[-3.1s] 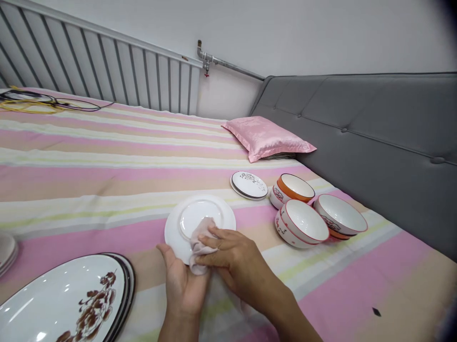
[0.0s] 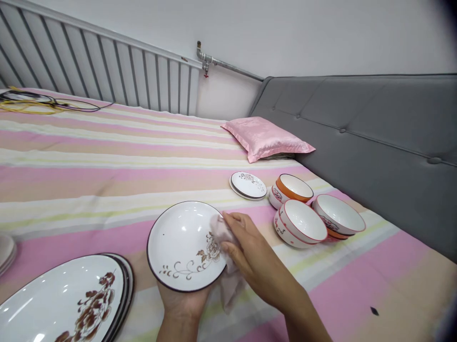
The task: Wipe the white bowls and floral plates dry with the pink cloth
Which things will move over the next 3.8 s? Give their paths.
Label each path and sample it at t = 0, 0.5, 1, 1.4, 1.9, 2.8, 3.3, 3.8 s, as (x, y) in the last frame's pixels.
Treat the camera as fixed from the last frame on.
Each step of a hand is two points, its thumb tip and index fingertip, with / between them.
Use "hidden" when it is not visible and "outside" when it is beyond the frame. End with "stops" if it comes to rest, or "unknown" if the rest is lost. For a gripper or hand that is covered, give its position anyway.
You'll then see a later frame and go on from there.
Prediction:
small round white floral plate: (188, 245) (190, 246) (216, 254) (229, 262) (214, 253) (229, 262) (215, 253) (220, 257)
pale pink cloth: (227, 252) (212, 247) (232, 222) (210, 235) (227, 296) (213, 249) (243, 264) (221, 244)
left hand: (167, 249)/(178, 224) (171, 249)/(181, 226) (197, 253)/(204, 242) (217, 250)/(222, 252) (198, 251)/(208, 243) (215, 250)/(223, 245) (196, 252)/(207, 227) (203, 247)/(215, 227)
right hand: (229, 245)/(218, 219) (217, 254)/(209, 247) (238, 228)/(231, 207) (226, 247)/(204, 233) (246, 299)/(219, 292) (229, 260)/(203, 247) (260, 268)/(235, 261) (235, 252)/(211, 241)

